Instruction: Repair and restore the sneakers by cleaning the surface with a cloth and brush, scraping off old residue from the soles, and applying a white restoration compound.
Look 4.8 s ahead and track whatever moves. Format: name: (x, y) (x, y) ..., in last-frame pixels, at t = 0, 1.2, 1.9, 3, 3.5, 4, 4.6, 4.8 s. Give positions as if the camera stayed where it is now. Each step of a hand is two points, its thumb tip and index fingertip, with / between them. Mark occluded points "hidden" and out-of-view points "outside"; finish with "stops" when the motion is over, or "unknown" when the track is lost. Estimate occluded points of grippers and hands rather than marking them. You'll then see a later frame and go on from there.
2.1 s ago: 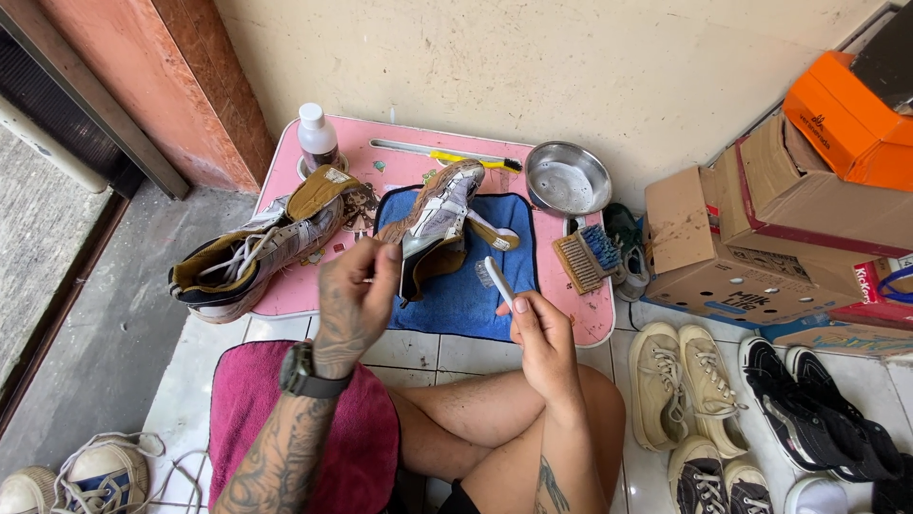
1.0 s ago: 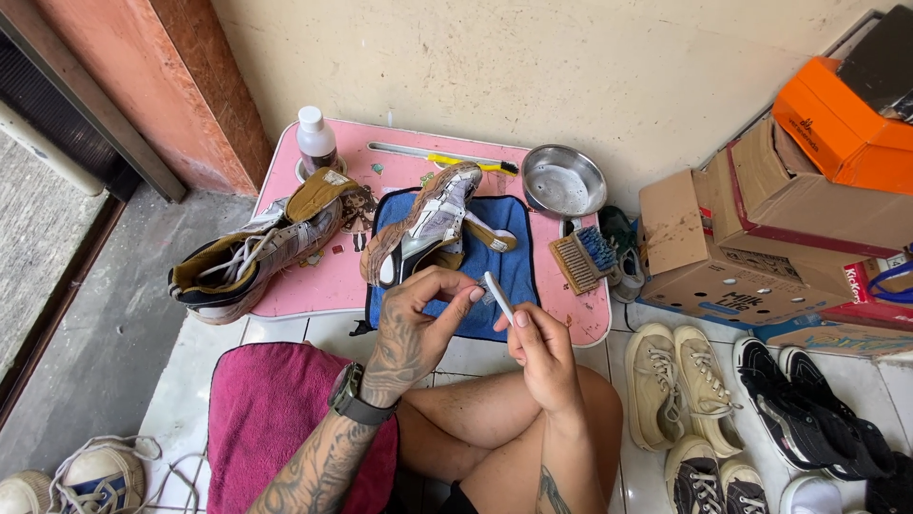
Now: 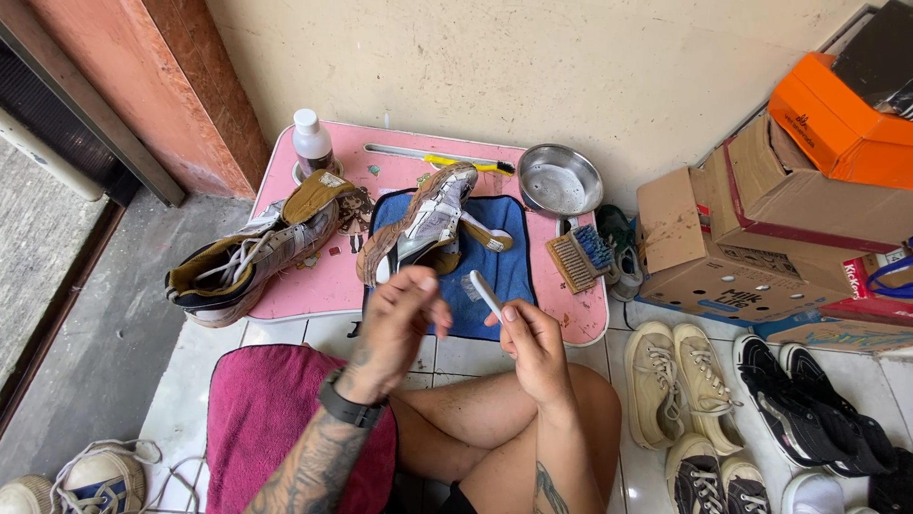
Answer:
left hand: (429, 279)/(437, 287) (454, 290)/(457, 314) (456, 297)/(461, 295) (453, 285)/(466, 299) (454, 285)/(459, 314) (447, 308)/(446, 338) (437, 266)/(437, 297) (413, 262)/(415, 295)

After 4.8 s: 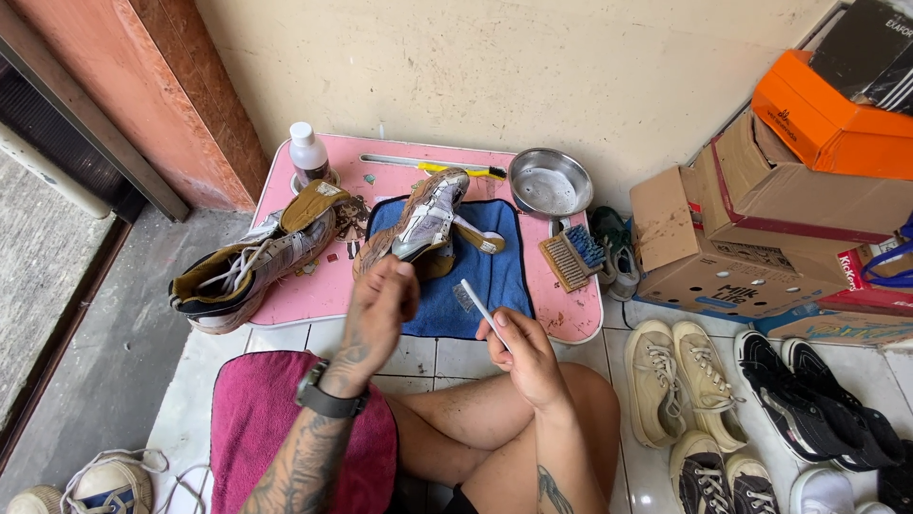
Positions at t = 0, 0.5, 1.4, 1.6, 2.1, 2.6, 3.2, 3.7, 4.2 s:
left hand: (404, 262)/(408, 293) (393, 285)/(408, 289) (420, 295)/(421, 317) (421, 291)/(428, 305) (450, 312)/(447, 329) (417, 296)/(421, 318) (413, 377)/(435, 341) (469, 311)/(479, 297) (450, 304)/(452, 307)
right hand: (500, 313)/(480, 333) (497, 314)/(477, 334) (500, 317)/(478, 336) (499, 319)/(476, 339) (494, 324)/(470, 349) (503, 321)/(481, 348) (509, 326)/(490, 350) (505, 325)/(482, 345) (505, 324)/(484, 344)

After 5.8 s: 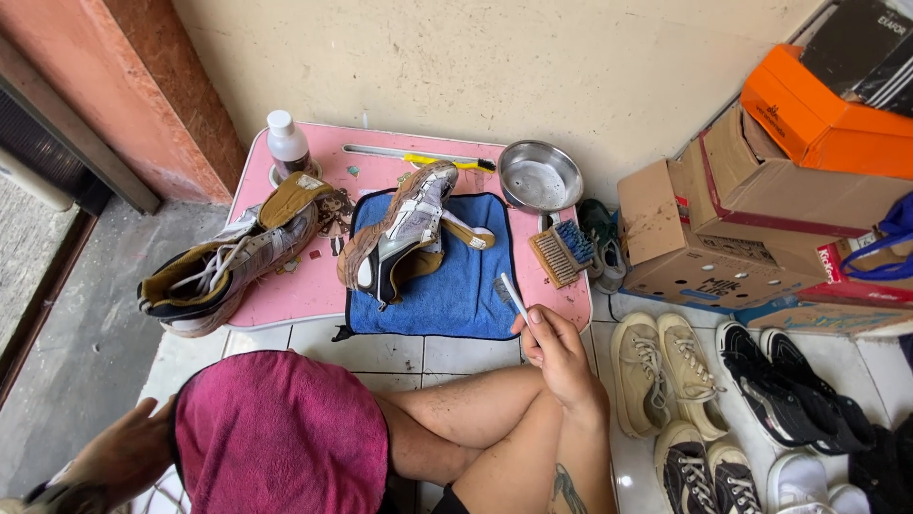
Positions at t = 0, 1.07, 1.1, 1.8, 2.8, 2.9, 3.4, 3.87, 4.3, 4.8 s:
white toothbrush: (515, 300) (455, 343) (455, 343) (474, 323) (465, 323) (456, 325) (460, 339) (464, 332) stops
left hand: (170, 448)/(187, 445) (449, 350)/(472, 349) (450, 348)/(470, 345) (424, 341)/(434, 336) (160, 379)/(117, 361) (288, 360)/(271, 327) (430, 346)/(442, 339) (432, 333)/(434, 353) (405, 325)/(419, 343) (398, 292)/(400, 314)
right hand: (536, 310)/(515, 331) (480, 353)/(471, 378) (480, 353)/(471, 379) (498, 334)/(483, 363) (489, 332)/(477, 363) (479, 335)/(469, 366) (478, 337)/(462, 371) (484, 333)/(468, 365) (479, 331)/(463, 364) (473, 330)/(455, 359)

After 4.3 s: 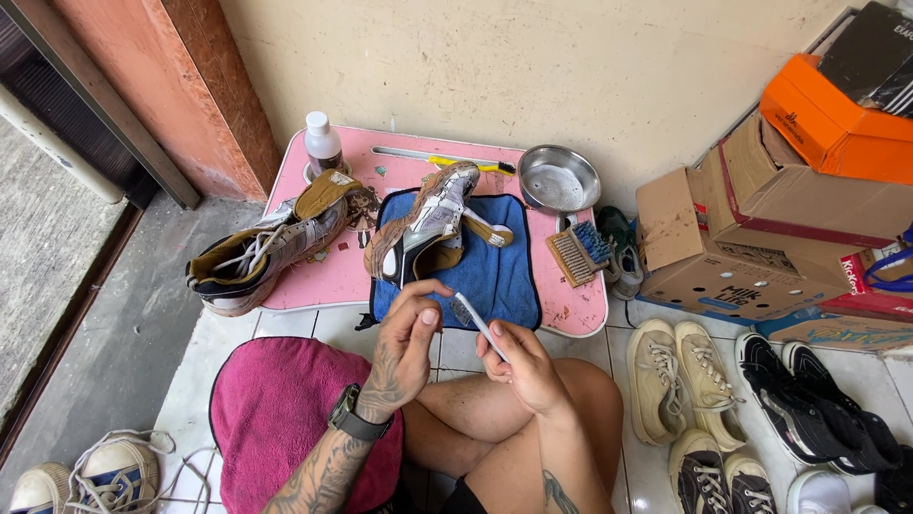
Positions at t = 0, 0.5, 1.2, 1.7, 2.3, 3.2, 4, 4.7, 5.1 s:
white toothbrush: (478, 321) (474, 319) (497, 304) (500, 304) (506, 283) (447, 256) (542, 184) (495, 216) (429, 268)
left hand: (427, 307)/(438, 326) (421, 278)/(422, 299) (388, 287)/(393, 301) (434, 331)/(434, 329) (420, 263)/(423, 273) (429, 186)/(421, 205) stops
right hand: (495, 322)/(479, 353) (489, 321)/(471, 349) (509, 310)/(490, 333) (516, 307)/(495, 332) (519, 301)/(502, 317) (443, 265)/(463, 280) (554, 183)/(563, 189) (520, 223)/(518, 223) (433, 285)/(427, 284)

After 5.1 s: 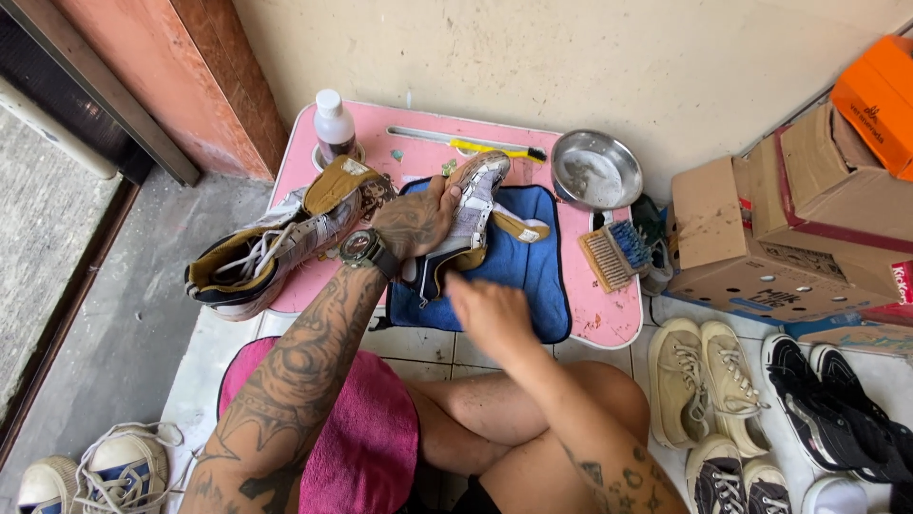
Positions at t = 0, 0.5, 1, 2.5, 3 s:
white toothbrush: (449, 277) (470, 259) (445, 286) (484, 256) (441, 292)
right hand: (454, 297)/(447, 293) (465, 281)/(459, 272) (457, 305)/(446, 278) (485, 291)/(482, 263) (453, 305)/(445, 279)

